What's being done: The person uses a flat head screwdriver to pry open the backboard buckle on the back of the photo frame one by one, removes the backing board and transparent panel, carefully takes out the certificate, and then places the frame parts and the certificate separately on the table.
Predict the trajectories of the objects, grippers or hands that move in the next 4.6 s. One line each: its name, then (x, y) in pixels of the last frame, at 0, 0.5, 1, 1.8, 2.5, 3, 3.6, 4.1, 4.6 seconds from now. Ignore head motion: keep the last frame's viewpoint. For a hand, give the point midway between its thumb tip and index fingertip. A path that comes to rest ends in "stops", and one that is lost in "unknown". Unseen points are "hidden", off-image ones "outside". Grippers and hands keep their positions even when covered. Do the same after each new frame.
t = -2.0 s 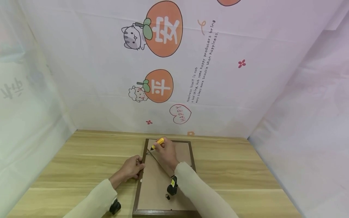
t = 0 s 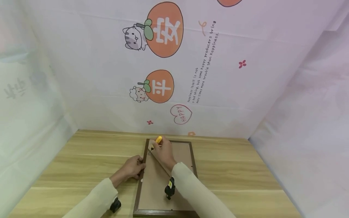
yellow-handled flat head screwdriver: (156, 144) (166, 150) (172, 152) (179, 155) stops
left hand: (147, 164) (147, 162) (150, 145) (162, 141) (162, 141) (154, 145) (148, 152) (143, 161) (139, 167)
right hand: (156, 141) (170, 147) (178, 149) (184, 153) stops

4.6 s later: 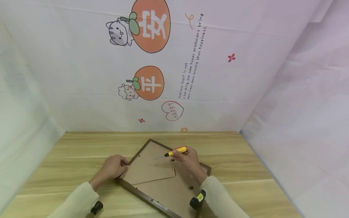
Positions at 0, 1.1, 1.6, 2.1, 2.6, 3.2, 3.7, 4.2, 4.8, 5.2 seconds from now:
yellow-handled flat head screwdriver: (171, 153) (160, 159) (154, 165) (153, 166) (152, 166) (145, 160) (138, 157) (140, 156) (148, 160) (151, 165)
left hand: (131, 167) (133, 180) (133, 181) (133, 181) (135, 182) (135, 182) (135, 182) (135, 182) (135, 178) (135, 162)
right hand: (177, 151) (167, 157) (160, 163) (158, 166) (157, 164) (147, 158) (137, 159) (139, 156) (151, 156) (157, 165)

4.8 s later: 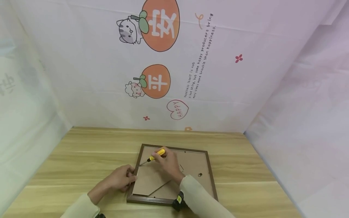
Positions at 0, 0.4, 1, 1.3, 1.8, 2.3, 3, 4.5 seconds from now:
yellow-handled flat head screwdriver: (153, 157) (156, 162) (159, 164) (163, 165) (165, 166) (167, 165) (168, 163) (167, 160)
left hand: (139, 175) (140, 159) (153, 147) (160, 148) (163, 148) (161, 150) (153, 152) (146, 175)
right hand: (156, 154) (161, 162) (163, 164) (167, 165) (169, 165) (172, 165) (173, 163) (172, 161)

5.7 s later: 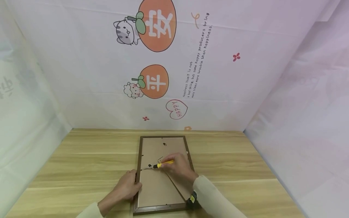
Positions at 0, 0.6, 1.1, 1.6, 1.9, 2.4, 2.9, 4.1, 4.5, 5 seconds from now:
yellow-handled flat head screwdriver: (160, 165) (160, 165) (157, 165) (156, 163) (150, 159) (140, 158) (149, 157) (159, 153) stops
right hand: (165, 165) (164, 165) (162, 164) (160, 160) (151, 159) (140, 161) (150, 156) (166, 150) stops

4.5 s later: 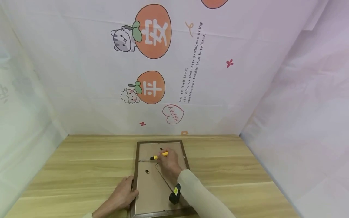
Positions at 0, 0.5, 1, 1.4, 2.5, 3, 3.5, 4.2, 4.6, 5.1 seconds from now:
yellow-handled flat head screwdriver: (156, 157) (155, 157) (153, 153) (145, 151) (153, 152) (141, 145) (151, 148) (159, 158) (164, 161) (184, 155)
right hand: (162, 155) (161, 155) (156, 151) (145, 149) (156, 148) (140, 146) (152, 145) (166, 160) (173, 163) (191, 158)

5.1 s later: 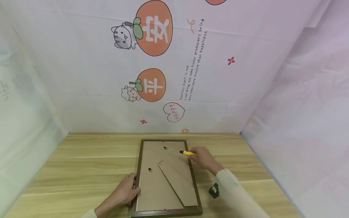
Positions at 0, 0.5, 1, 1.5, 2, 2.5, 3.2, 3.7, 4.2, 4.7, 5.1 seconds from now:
yellow-handled flat head screwdriver: (185, 153) (210, 151) (225, 156) (233, 156) (238, 158) (242, 158) (243, 157) (243, 157) (243, 157) stops
right hand: (192, 156) (215, 155) (231, 159) (238, 160) (244, 162) (248, 162) (248, 161) (248, 161) (249, 157) (229, 149) (204, 159)

